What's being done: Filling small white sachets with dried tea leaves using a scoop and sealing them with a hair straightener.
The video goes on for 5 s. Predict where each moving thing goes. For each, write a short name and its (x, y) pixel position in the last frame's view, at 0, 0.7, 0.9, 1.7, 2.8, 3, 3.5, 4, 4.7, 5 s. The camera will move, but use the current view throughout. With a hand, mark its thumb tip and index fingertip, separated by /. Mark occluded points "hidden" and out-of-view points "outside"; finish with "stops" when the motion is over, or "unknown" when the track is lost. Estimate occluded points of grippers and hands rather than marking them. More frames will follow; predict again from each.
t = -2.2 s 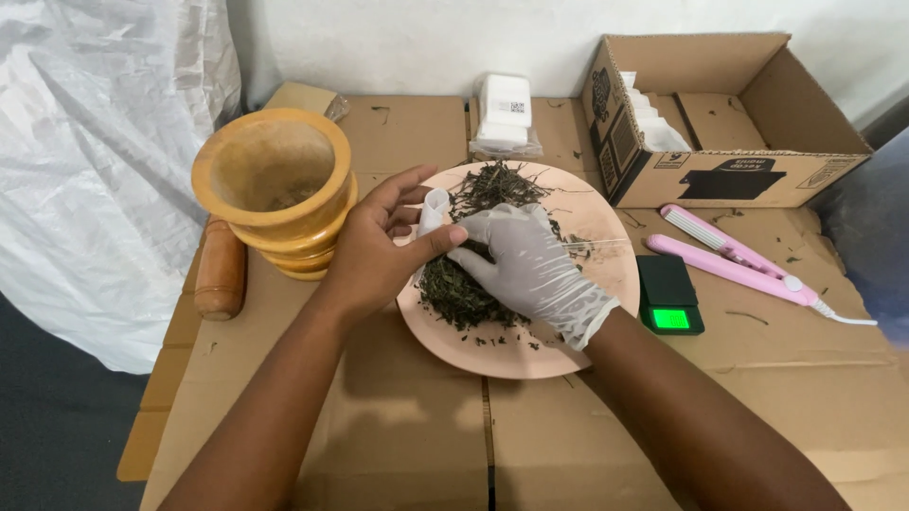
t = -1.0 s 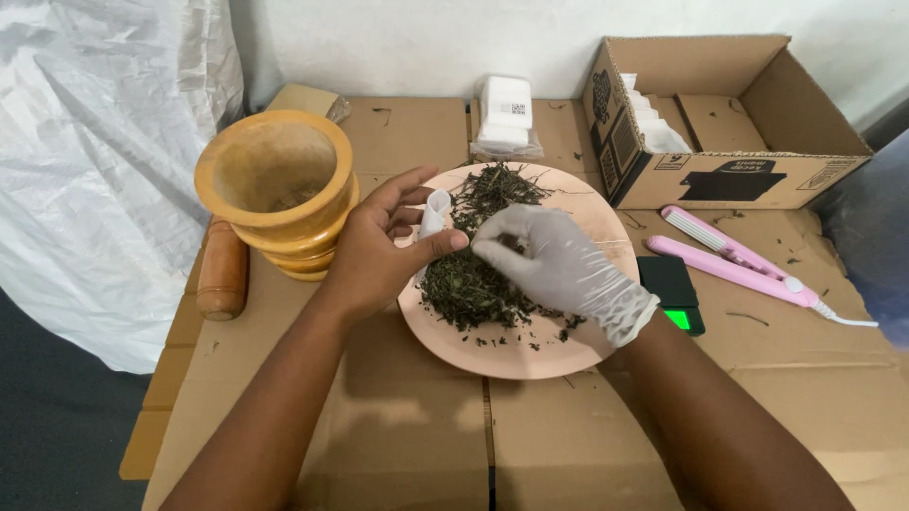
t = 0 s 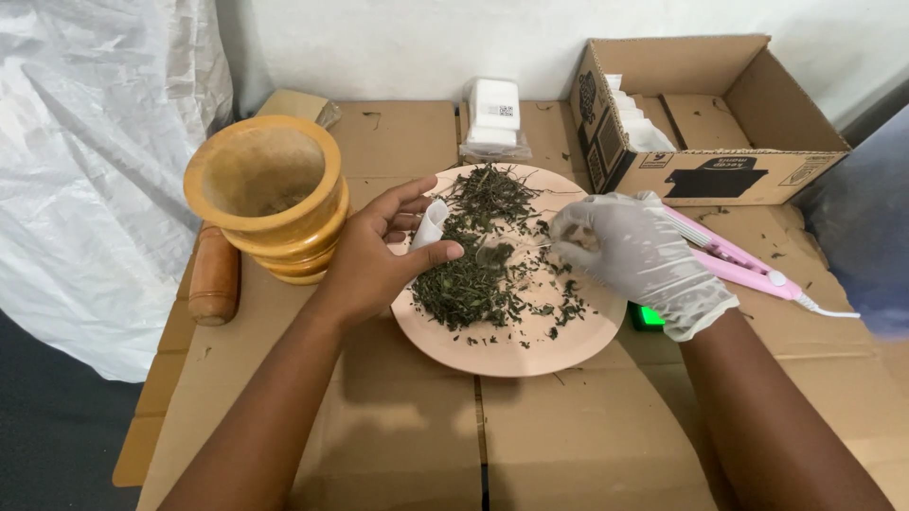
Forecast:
white tea sachet: (429, 229) (436, 251) (438, 264) (434, 242) (446, 250) (445, 251) (449, 247) (450, 242) (429, 212) (434, 234)
clear plastic spoon: (533, 250) (577, 231) (567, 235) (532, 222) (523, 227) (526, 225) (530, 216) (514, 206) (560, 212) (553, 235)
left hand: (459, 254)/(428, 180) (463, 284)/(450, 201) (462, 291)/(456, 215) (463, 276)/(441, 189) (480, 275)/(461, 188) (479, 274)/(461, 187) (484, 269)/(460, 177) (481, 265)/(452, 166) (444, 221)/(376, 149) (455, 250)/(411, 163)
right hand: (558, 252)/(559, 244) (604, 192)/(611, 173) (567, 208)/(575, 195) (574, 195)/(576, 186) (540, 219)/(553, 200) (540, 220)/(554, 202) (529, 201)/(534, 185) (504, 194)/(511, 174) (582, 167)/(579, 168) (563, 208)/(562, 205)

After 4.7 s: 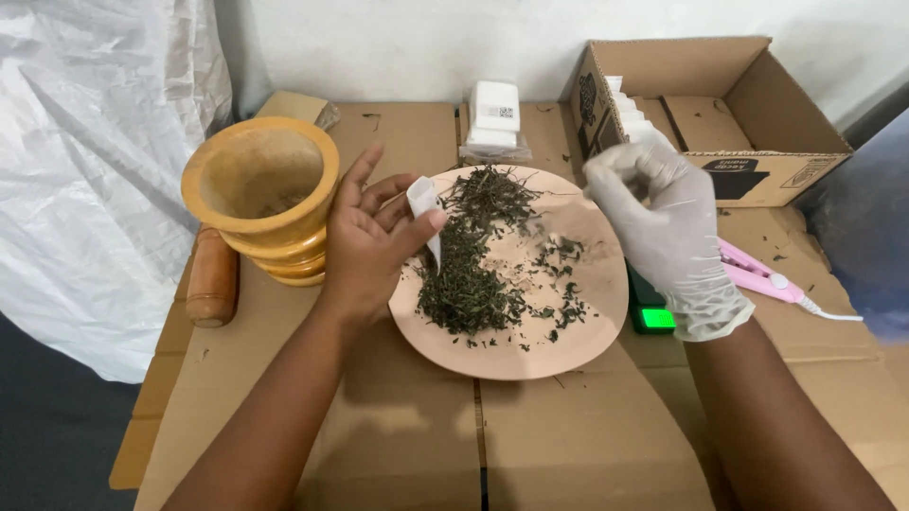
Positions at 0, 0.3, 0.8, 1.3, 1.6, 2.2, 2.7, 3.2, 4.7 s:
white tea sachet: (426, 213) (432, 235) (438, 262) (437, 229) (433, 230) (438, 237) (440, 247) stops
clear plastic spoon: (557, 214) (545, 240) (504, 240) (519, 229) (526, 222) (534, 211) (534, 214) (512, 215) (513, 207)
left hand: (441, 222)/(374, 149) (453, 252)/(408, 163) (457, 273)/(434, 184) (447, 250)/(408, 162) (456, 260)/(417, 167) (463, 266)/(428, 170) (471, 270)/(446, 184) (474, 272)/(453, 184) (476, 270)/(451, 178)
right hand: (580, 168)/(578, 169) (562, 209)/(560, 206) (529, 213)/(534, 207) (546, 198)/(551, 198) (556, 195)/(561, 197) (589, 180)/(586, 183) (574, 182)/(574, 183) (533, 186)/(535, 177) (537, 170)/(538, 158)

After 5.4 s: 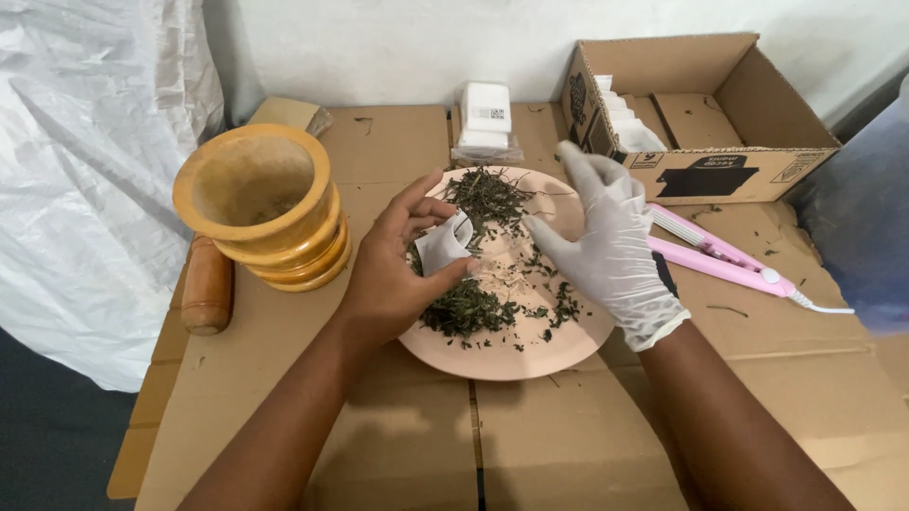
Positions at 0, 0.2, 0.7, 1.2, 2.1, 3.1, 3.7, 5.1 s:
white tea sachet: (445, 247) (451, 250) (441, 248) (438, 231) (461, 229) (484, 239) (483, 238) (469, 247)
left hand: (474, 268)/(435, 174) (482, 276)/(443, 177) (471, 265)/(431, 175) (467, 243)/(419, 180) (438, 234)/(436, 197) (469, 252)/(469, 236) (468, 250)/(470, 232) (469, 246)/(465, 227)
right hand: (531, 222)/(563, 148) (491, 229)/(484, 199) (519, 186)/(514, 178) (459, 271)/(457, 249) (490, 232)/(490, 231) (467, 250)/(476, 219) (470, 246)/(477, 210) (476, 239)/(479, 225)

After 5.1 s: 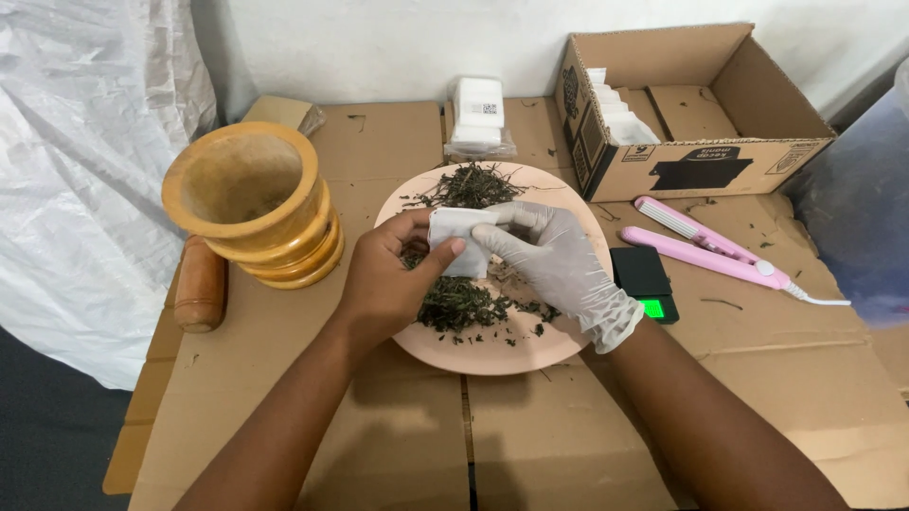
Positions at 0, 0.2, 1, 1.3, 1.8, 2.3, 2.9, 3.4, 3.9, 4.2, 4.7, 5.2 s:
white tea sachet: (460, 241) (461, 243) (463, 238) (465, 237) (456, 224) (459, 209) (564, 203) (664, 243) (655, 252) stops
left hand: (459, 240)/(456, 221) (462, 240)/(458, 222) (476, 261)/(459, 219) (446, 235)/(430, 232) (438, 233)/(434, 185) (435, 229)/(438, 188) (543, 249)/(556, 191) (645, 273)/(650, 204) (623, 269)/(640, 245) (617, 269)/(633, 243) (627, 269)/(639, 241) (630, 272)/(642, 240)
right hand: (467, 233)/(470, 219) (468, 231)/(470, 219) (475, 218)/(477, 207) (469, 215)/(473, 205) (468, 235)/(474, 192) (485, 231)/(486, 185) (588, 222)/(583, 184) (663, 251)/(664, 224) (660, 264)/(664, 232) (678, 240)/(686, 217) (679, 249)/(678, 231) (673, 251)/(672, 236)

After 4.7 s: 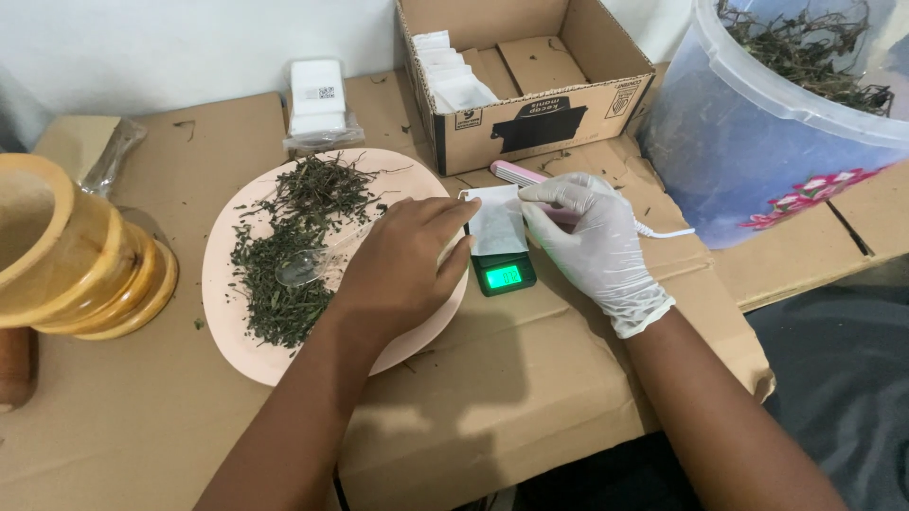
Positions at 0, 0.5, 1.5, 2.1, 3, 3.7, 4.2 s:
white tea sachet: (496, 220) (496, 220) (496, 212) (484, 206) (471, 195) (481, 202) (480, 205)
pink hair straightener: (558, 203) (558, 203) (558, 203) (561, 204) (545, 193) (537, 206) (535, 206)
left hand: (464, 243)/(477, 211) (467, 245)/(478, 210) (468, 240)/(476, 204) (465, 215)/(452, 216) (443, 205)/(444, 200) (442, 210)/(452, 198) (452, 211)/(452, 201)
right hand: (524, 210)/(520, 192) (519, 213)/(515, 198) (508, 211)/(524, 166) (507, 205)/(513, 168) (506, 226)/(529, 140) (505, 232)/(514, 171) (507, 228)/(516, 174)

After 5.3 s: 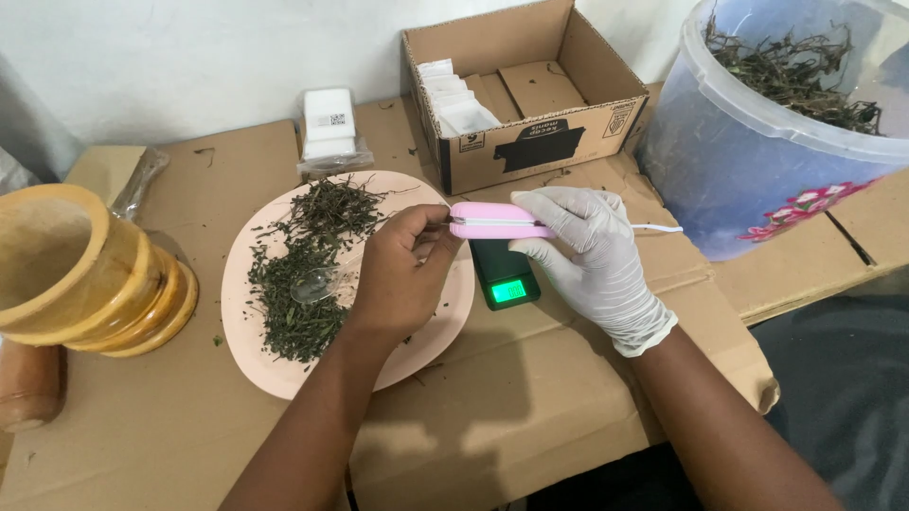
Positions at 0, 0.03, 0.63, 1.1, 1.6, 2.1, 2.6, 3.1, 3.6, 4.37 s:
white tea sachet: (486, 221) (486, 221) hidden hidden (443, 255) (446, 263) (446, 264) (444, 263) (445, 260) (460, 253)
pink hair straightener: (540, 223) (540, 223) (536, 230) (531, 227) (525, 238) (527, 241) (528, 242) (527, 244) (529, 243) (530, 234)
left hand: (459, 228)/(460, 219) (460, 230)/(460, 218) (485, 249)/(472, 211) (484, 241)/(471, 207) (487, 250)/(477, 217) (491, 254)/(484, 224) (490, 255)/(483, 228) (491, 254)/(480, 224) (491, 253)/(481, 224) (490, 243)/(469, 189)
right hand: (513, 243)/(519, 194) (513, 243)/(518, 194) (508, 251)/(510, 207) (499, 254)/(504, 186) (495, 257)/(503, 217) (499, 256)/(509, 225) (497, 257)/(510, 229) (497, 257)/(510, 231) (498, 256)/(513, 228) (502, 235)/(506, 219)

